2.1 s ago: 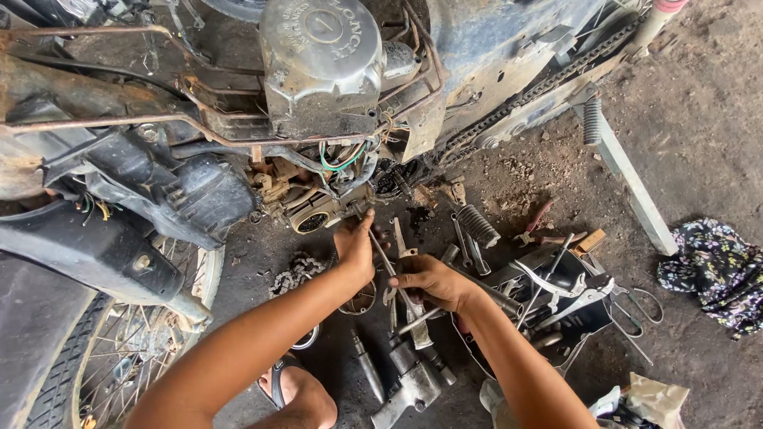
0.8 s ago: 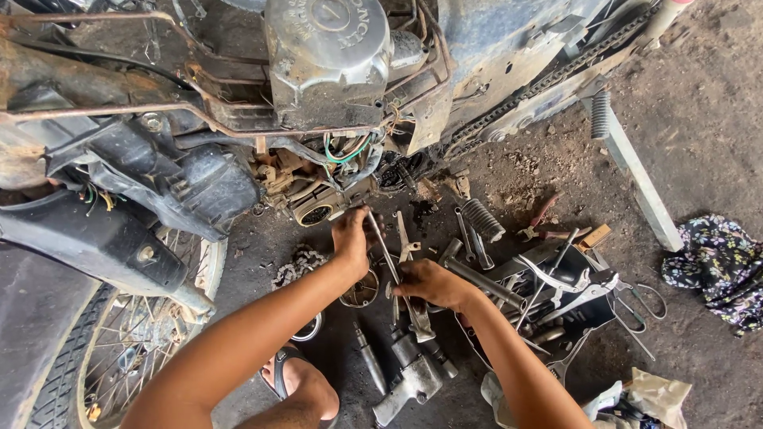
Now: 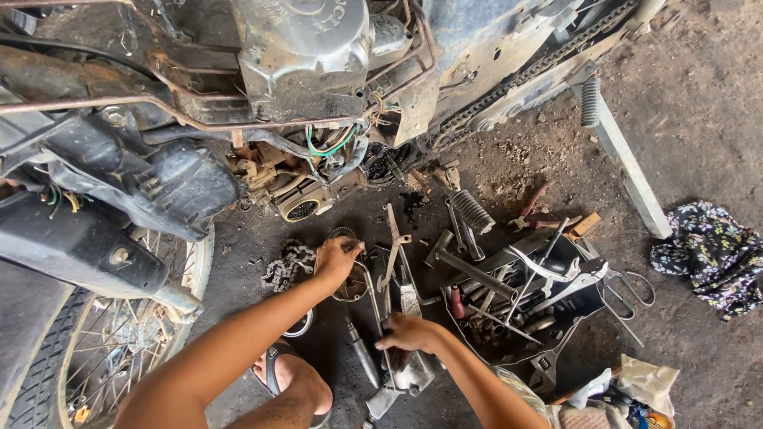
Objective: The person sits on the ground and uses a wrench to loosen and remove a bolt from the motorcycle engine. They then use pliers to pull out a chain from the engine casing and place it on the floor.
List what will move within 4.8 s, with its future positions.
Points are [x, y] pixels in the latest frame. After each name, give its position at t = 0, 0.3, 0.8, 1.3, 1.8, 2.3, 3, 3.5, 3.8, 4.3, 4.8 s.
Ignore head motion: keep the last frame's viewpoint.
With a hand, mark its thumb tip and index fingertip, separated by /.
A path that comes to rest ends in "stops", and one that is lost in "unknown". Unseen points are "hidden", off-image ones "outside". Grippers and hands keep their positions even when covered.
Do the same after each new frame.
slim T-handle socket wrench: [380, 328] [380, 333] [364, 372] stops
long T-handle socket wrench: [536, 269] [536, 269] [536, 269] [537, 273] [375, 323] [335, 291] [324, 295] [315, 294] [320, 286] [321, 289] [319, 299]
left hand: [365, 245]/[357, 248] [367, 256]/[359, 254] [373, 291]/[368, 285] [364, 313]/[364, 303] [360, 378]/[382, 374] [310, 231]/[325, 232] [312, 229]/[315, 231] [340, 273]/[336, 263] [417, 347]/[385, 357] [368, 364]/[367, 377] [330, 246]/[309, 250]
right hand: [376, 346]/[382, 323] [377, 353]/[385, 339] [452, 332]/[447, 323] [516, 330]/[511, 310] [401, 314]/[416, 309] [370, 334]/[368, 339] [356, 320]/[355, 332] [347, 325]/[350, 341] [363, 332]/[356, 325] [364, 348]/[357, 339] [353, 378]/[351, 306]

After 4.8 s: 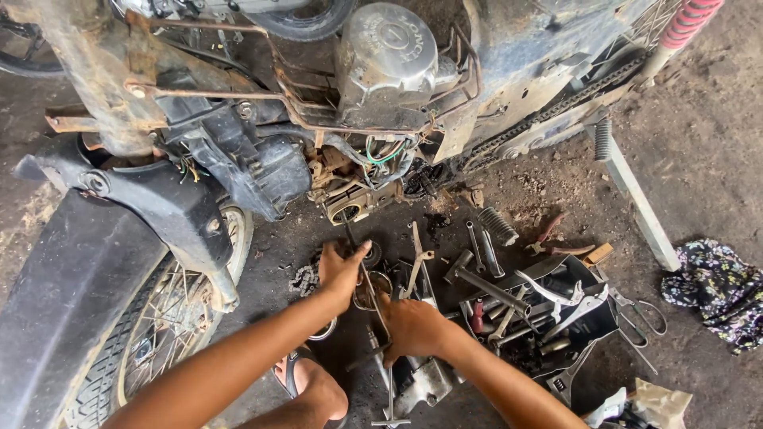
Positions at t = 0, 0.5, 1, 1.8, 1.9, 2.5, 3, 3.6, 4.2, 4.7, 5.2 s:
long T-handle socket wrench: [367, 284] [378, 285] [376, 284] [368, 281] [370, 280] [370, 278] [397, 283] [450, 293] [487, 287] [561, 285] [572, 301]
left hand: [369, 244]/[348, 247] [355, 224]/[371, 237] [359, 225]/[359, 236] [355, 224]/[355, 223] [354, 224]/[349, 220] [351, 222]/[351, 221] [349, 224]/[355, 227] [379, 282]/[371, 275] [386, 305]/[377, 299] [374, 315]/[375, 306] [372, 307]/[377, 292]
right hand: [387, 365]/[386, 301] [378, 293]/[372, 295] [370, 295]/[369, 292] [368, 298]/[364, 297] [369, 294]/[366, 294] [371, 295]/[376, 278] [405, 310]/[407, 284] [441, 302]/[445, 277] [492, 298]/[494, 288] [570, 303]/[579, 282] [512, 243]/[517, 238]

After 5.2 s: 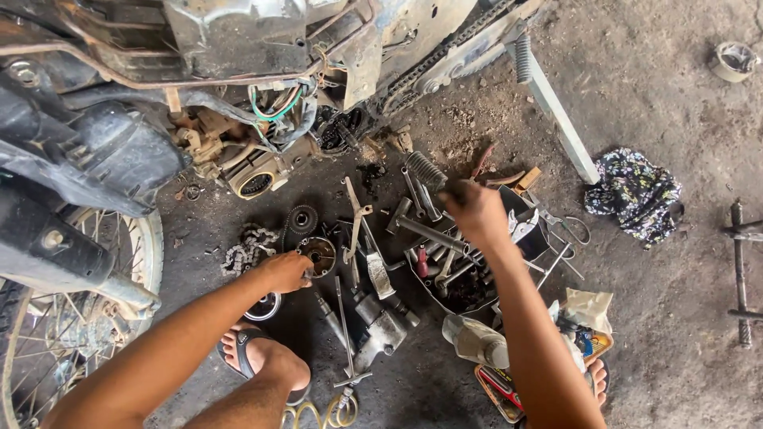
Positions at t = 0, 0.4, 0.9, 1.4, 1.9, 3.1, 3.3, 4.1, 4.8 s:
thick L-shaped socket wrench: hidden hidden [378, 252] [369, 233] [439, 194] [516, 249] [518, 249] [362, 235] [314, 233]
left hand: [308, 285]/[312, 268] [295, 287]/[294, 275] [294, 290]/[293, 279] [316, 279]/[317, 262] [411, 243]/[401, 250] [448, 302]/[418, 296] [445, 285]/[415, 287] [341, 208]/[358, 215] [299, 206]/[307, 211]
right hand: [441, 197]/[447, 190] [387, 263]/[389, 259] [389, 268]/[388, 257] [363, 235]/[361, 228] [498, 151]/[461, 147] [637, 171]/[610, 197] [664, 178]/[630, 200] [368, 237]/[369, 247] [311, 235]/[308, 247]

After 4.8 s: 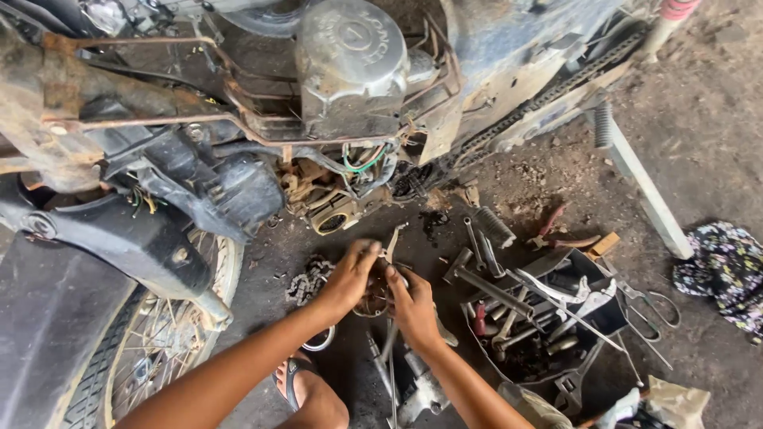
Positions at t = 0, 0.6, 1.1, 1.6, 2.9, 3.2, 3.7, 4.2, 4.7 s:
thick L-shaped socket wrench: [386, 269] [321, 277] [314, 264] [309, 268] [322, 282] [336, 290] [321, 278] [311, 269] [305, 264]
left hand: [376, 245]/[381, 250] [310, 296]/[301, 284] [289, 272]/[291, 260] [284, 282]/[283, 271] [274, 280]/[266, 276] [334, 261]/[327, 263] [310, 288]/[306, 290] [291, 276]/[285, 260] [287, 271]/[286, 277]
right hand: [384, 271]/[379, 281] [348, 233]/[339, 240] [352, 230]/[338, 234] [350, 226]/[331, 231] [340, 229]/[343, 230] [337, 240]/[349, 239] [341, 232]/[332, 245] [355, 231]/[343, 239] [348, 223]/[341, 238]

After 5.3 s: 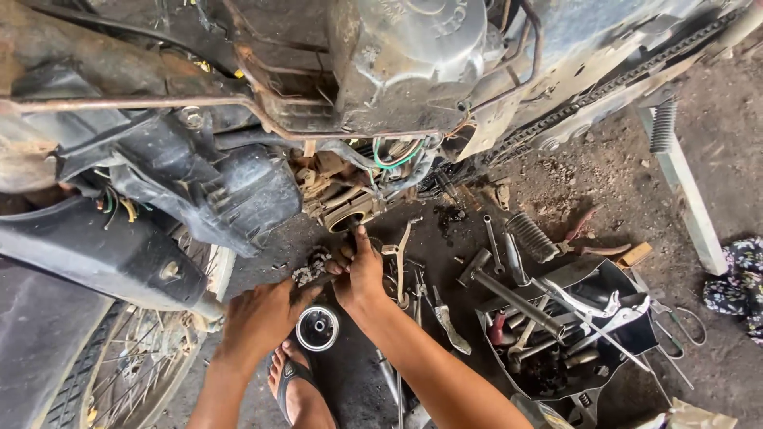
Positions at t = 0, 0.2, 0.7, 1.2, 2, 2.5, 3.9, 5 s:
thick L-shaped socket wrench: [322, 279] [322, 276] [322, 273] [343, 273] [362, 265] [351, 281] [334, 285] [351, 264]
left hand: [314, 281]/[294, 270] [307, 297]/[292, 282] [293, 288]/[292, 283] [345, 287]/[326, 269] [387, 295]/[386, 280] [359, 298]/[351, 278] [312, 279]/[309, 295] [372, 307]/[358, 277]
right hand: [363, 227]/[353, 237] [368, 224]/[354, 234] [369, 227]/[353, 232] [364, 225]/[364, 225] [364, 254]/[366, 238] [360, 226]/[356, 239] [345, 232]/[358, 231] [343, 253]/[356, 239]

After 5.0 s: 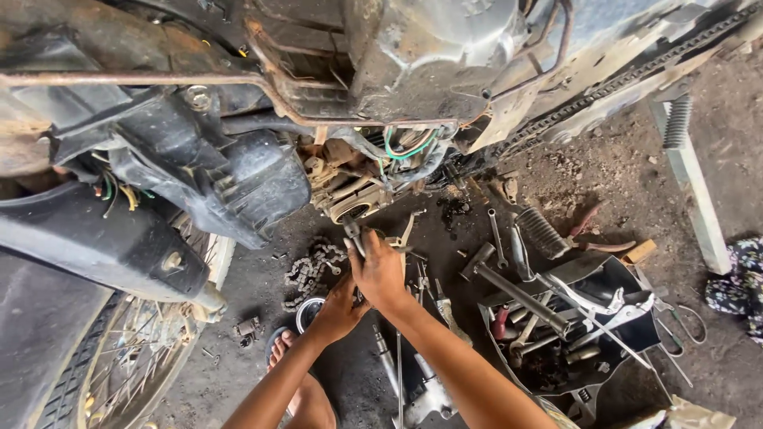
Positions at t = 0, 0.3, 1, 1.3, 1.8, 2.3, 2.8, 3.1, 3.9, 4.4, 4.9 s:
thick L-shaped socket wrench: [356, 256] [347, 283] [329, 274] [330, 275] [347, 241] [351, 282] [339, 267] [341, 259] [334, 273] [324, 277] [327, 279]
left hand: [376, 301]/[362, 270] [352, 296]/[341, 282] [298, 305]/[304, 273] [309, 283]/[305, 260] [319, 257]/[310, 241] [337, 274]/[331, 295] [342, 282]/[317, 255] [322, 260]/[312, 240] [321, 275]/[313, 279] [294, 266]/[291, 267] [281, 257]/[285, 272]
right hand: [349, 245]/[362, 231] [365, 224]/[361, 238] [367, 221]/[350, 230] [354, 222]/[347, 232] [351, 233]/[365, 219] [376, 221]/[371, 235] [375, 217]/[366, 227] [372, 220]/[368, 239] [372, 216]/[359, 231] [371, 214]/[367, 239] [364, 214]/[364, 234]

